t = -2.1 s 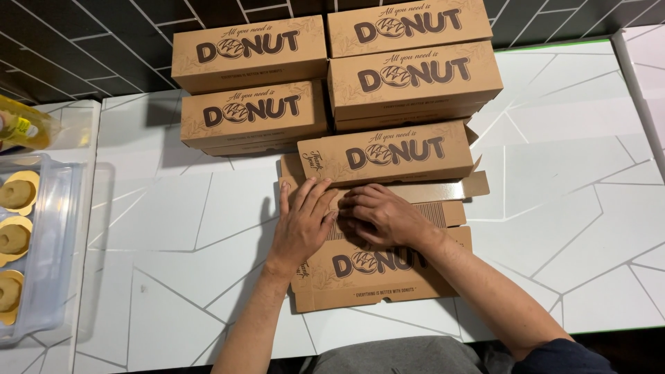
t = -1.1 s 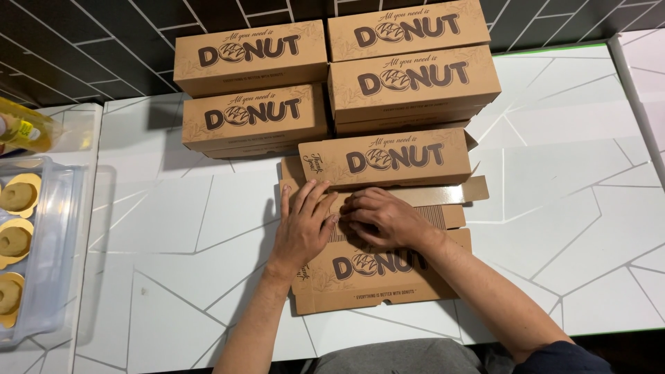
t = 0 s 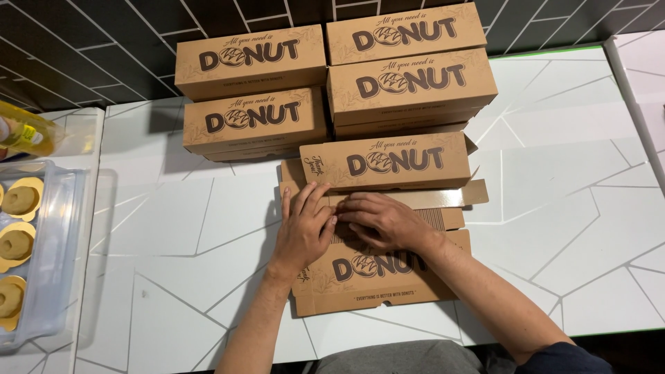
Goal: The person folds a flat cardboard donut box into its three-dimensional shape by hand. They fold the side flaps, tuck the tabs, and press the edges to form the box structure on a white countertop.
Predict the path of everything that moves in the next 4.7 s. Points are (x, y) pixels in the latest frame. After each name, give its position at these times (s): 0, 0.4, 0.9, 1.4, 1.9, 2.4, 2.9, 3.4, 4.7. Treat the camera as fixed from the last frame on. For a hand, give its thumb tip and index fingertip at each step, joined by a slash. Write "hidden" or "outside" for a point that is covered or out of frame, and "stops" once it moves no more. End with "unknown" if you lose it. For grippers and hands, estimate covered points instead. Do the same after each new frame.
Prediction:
left hand: (337, 217)/(332, 212) (338, 217)/(335, 204) (338, 217)/(334, 209) (338, 215)/(331, 214) (340, 217)/(331, 216) (339, 215)/(331, 215) (339, 215)/(336, 202) (340, 215)/(341, 198) (324, 222)/(322, 187)
right hand: (350, 228)/(341, 220) (352, 232)/(350, 225) (350, 230)/(346, 223) (351, 225)/(341, 216) (352, 219)/(342, 209) (350, 224)/(339, 211) (352, 230)/(352, 223) (358, 227)/(359, 226) (452, 187)/(448, 142)

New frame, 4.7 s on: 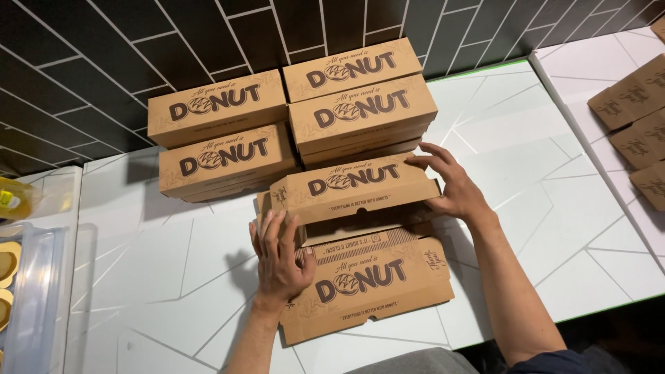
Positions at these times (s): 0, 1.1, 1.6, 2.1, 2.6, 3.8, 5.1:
brown cardboard donut box: (355, 204) (318, 226) (319, 232) (313, 234) (327, 225) (330, 224) (317, 220)
left hand: (304, 249)/(297, 216) (355, 175)/(355, 178) (353, 179)/(349, 185) (352, 172)/(353, 182) (367, 175)/(364, 173) (351, 180)/(360, 179) (355, 178)/(355, 177)
right hand: (418, 201)/(407, 160) (370, 195)/(362, 170) (377, 180)/(377, 176) (367, 185)/(365, 169) (373, 177)/(368, 166) (371, 185)/(365, 167) (362, 193)/(359, 169)

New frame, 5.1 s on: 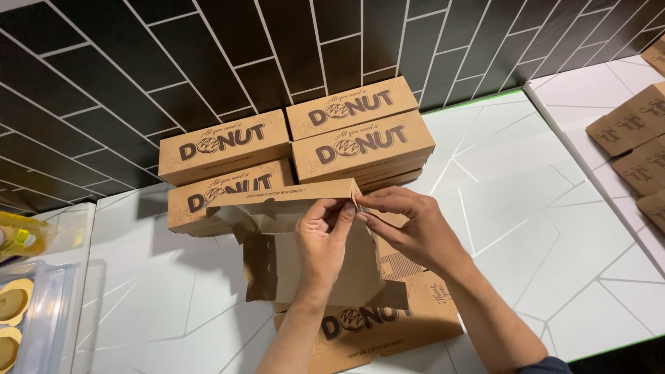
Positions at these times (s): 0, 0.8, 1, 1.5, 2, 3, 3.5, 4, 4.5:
brown cardboard donut box: (317, 247) (330, 268) (339, 269) (341, 274) stops
left hand: (353, 206)/(352, 204) (356, 221)/(353, 212) (369, 222)/(372, 210) (366, 222)/(370, 213) (368, 227)/(367, 223) (363, 220)/(363, 208) (361, 221)/(362, 214) (357, 219)/(364, 218) (358, 218)/(366, 225)
right hand: (359, 220)/(355, 197) (367, 213)/(358, 187) (367, 210)/(361, 189) (369, 210)/(363, 191) (376, 201)/(368, 195) (372, 204)/(362, 189) (367, 216)/(359, 188) (369, 221)/(358, 188) (366, 232)/(356, 188)

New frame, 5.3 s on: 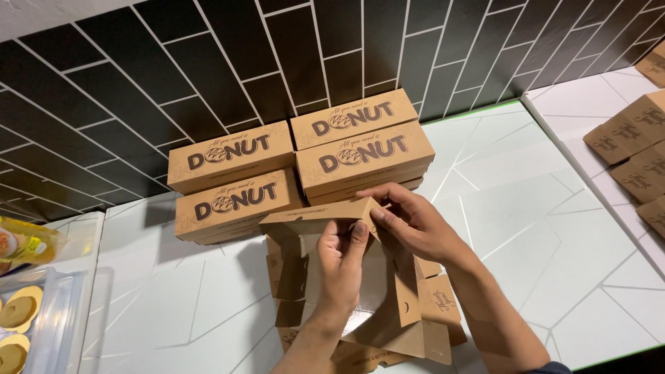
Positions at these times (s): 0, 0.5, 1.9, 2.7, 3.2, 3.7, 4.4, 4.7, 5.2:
left hand: (363, 224)/(364, 212) (359, 221)/(365, 213) (356, 222)/(363, 213) (359, 223)/(368, 229) (359, 225)/(365, 233) (359, 223)/(366, 236) (363, 222)/(371, 210) (357, 223)/(359, 236) (354, 220)/(354, 233)
right hand: (375, 209)/(358, 198) (371, 215)/(356, 196) (370, 210)/(356, 195) (379, 217)/(356, 196) (372, 224)/(356, 196) (377, 219)/(356, 195) (374, 208)/(357, 197) (368, 240)/(357, 195) (362, 247)/(353, 193)

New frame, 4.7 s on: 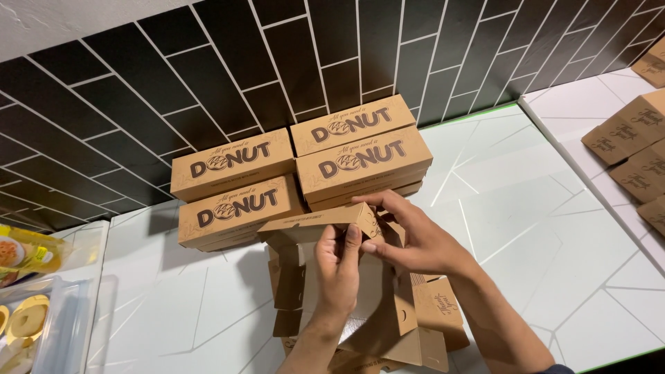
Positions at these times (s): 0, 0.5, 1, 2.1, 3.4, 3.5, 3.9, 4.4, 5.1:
brown cardboard donut box: (346, 285) (345, 282) (344, 277) (348, 232) (376, 264) (375, 263) (378, 261) stops
left hand: (354, 227)/(357, 240) (351, 224)/(352, 237) (353, 224)/(373, 225) (285, 218)/(280, 201) (338, 236)/(339, 218) (335, 236)/(336, 219) (334, 239)/(340, 224) (331, 242)/(340, 228) (332, 239)/(335, 220)
right hand: (365, 244)/(354, 199) (359, 251)/(349, 197) (368, 232)/(355, 187) (433, 188)/(415, 165) (350, 236)/(349, 237) (349, 237)/(353, 240) (352, 239)/(362, 243) (353, 241)/(366, 245) (347, 236)/(356, 239)

